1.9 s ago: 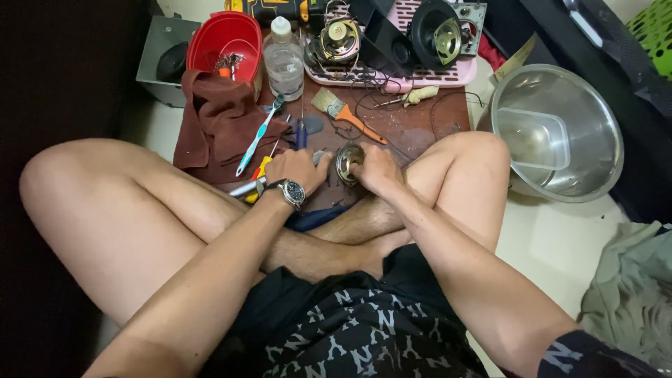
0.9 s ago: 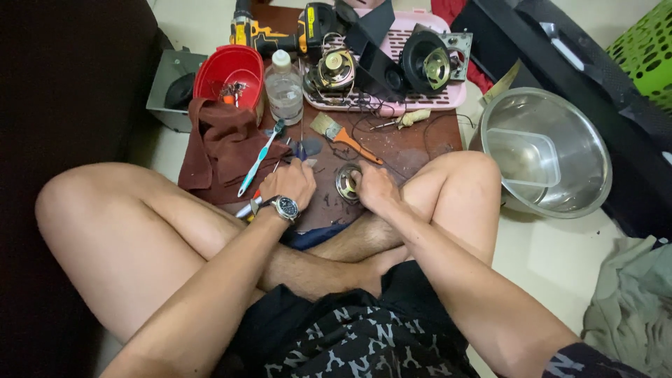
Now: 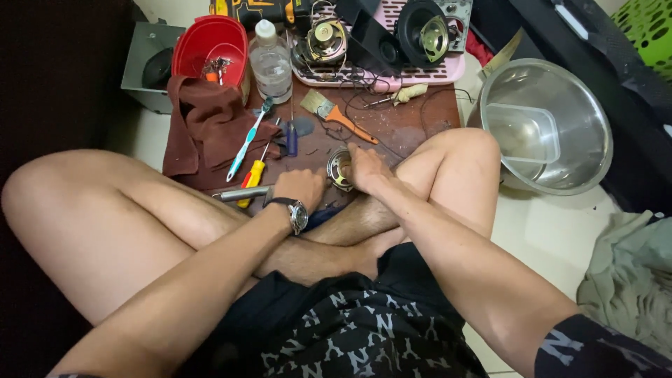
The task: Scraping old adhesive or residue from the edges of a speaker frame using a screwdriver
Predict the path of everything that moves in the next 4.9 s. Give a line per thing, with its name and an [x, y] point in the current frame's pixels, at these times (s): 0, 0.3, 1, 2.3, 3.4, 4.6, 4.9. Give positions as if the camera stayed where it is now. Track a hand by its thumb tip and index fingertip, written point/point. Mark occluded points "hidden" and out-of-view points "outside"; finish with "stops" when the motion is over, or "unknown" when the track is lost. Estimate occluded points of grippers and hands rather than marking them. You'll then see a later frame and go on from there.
left hand: [313, 181]/[313, 183] [311, 174]/[312, 175] [309, 169]/[309, 171] [322, 168]/[312, 171] [326, 179]/[316, 184] stops

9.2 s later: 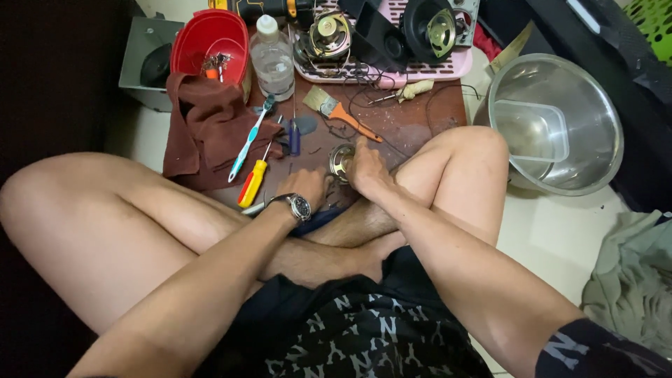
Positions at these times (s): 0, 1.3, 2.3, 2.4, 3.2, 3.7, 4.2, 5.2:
silver metal-handled scraping tool: [261, 206] [255, 190] [260, 199] [260, 199] [244, 187] [257, 192] [259, 198] [261, 205]
left hand: [328, 179]/[319, 183] [326, 180]/[317, 182] [332, 176]/[320, 181] [332, 178]/[321, 182] [304, 145]/[289, 148] [323, 172]/[311, 177] [328, 180]/[317, 185] [324, 176]/[313, 185]

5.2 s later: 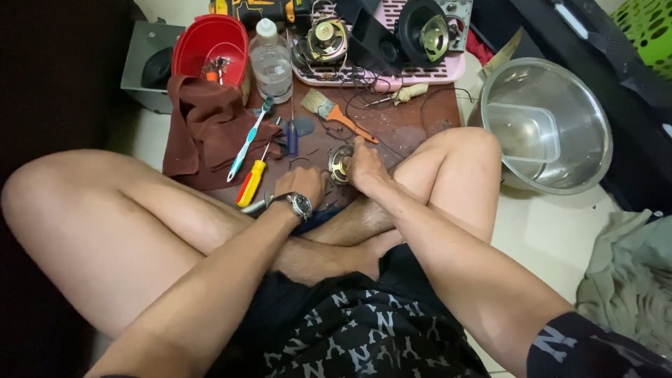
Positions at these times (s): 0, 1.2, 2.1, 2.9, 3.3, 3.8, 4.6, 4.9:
silver metal-handled scraping tool: [261, 204] [262, 203] [257, 196] [254, 184] [260, 165] [257, 176] [251, 178] [258, 165]
left hand: [325, 174]/[313, 183] [328, 182]/[319, 188] [322, 172]/[310, 179] [324, 166]/[313, 167] [316, 170]/[318, 169] [314, 169]/[313, 170] [317, 160]/[310, 162] [321, 158]/[316, 157]
right hand: [345, 160]/[356, 146] [347, 161]/[357, 148] [342, 163]/[354, 143] [346, 157]/[347, 143] [349, 167]/[347, 156] [355, 155]/[355, 163] [347, 164]/[348, 153] [346, 165]/[348, 154]

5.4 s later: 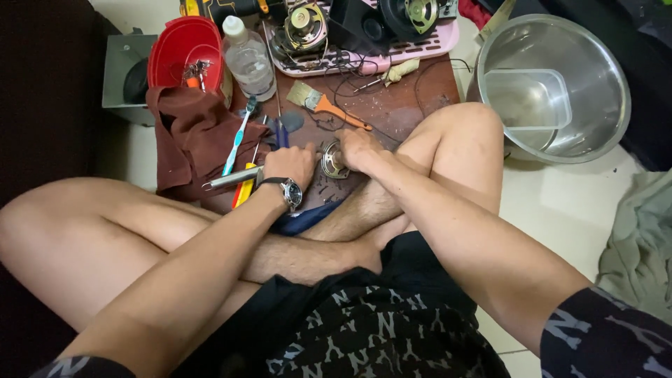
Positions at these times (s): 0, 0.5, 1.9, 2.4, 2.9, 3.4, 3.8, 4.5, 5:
silver metal-handled scraping tool: [248, 174] [248, 183] [246, 173] [242, 187] [248, 189] [250, 193] [247, 200] [257, 201] [256, 199]
left hand: [312, 155]/[305, 158] [312, 154]/[304, 159] [304, 158]/[304, 162] [312, 163]/[300, 167] [313, 161]/[302, 164] [316, 163]/[308, 171] [310, 157]/[298, 168] [323, 172]/[315, 180] [317, 168]/[306, 175]
right hand: [338, 157]/[338, 147] [335, 156]/[341, 148] [340, 154]/[340, 144] [339, 155]/[337, 145] [336, 151]/[337, 136] [335, 145]/[346, 132] [334, 173]/[343, 148] [336, 157]/[344, 137] [336, 155]/[348, 136]

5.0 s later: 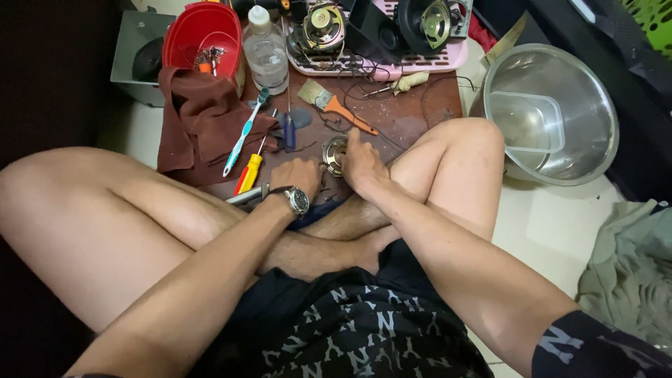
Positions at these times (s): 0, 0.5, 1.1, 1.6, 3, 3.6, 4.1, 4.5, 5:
silver metal-handled scraping tool: [256, 193] [248, 182] [251, 186] [253, 183] [257, 199] [256, 197] [257, 201] [263, 207] [257, 200]

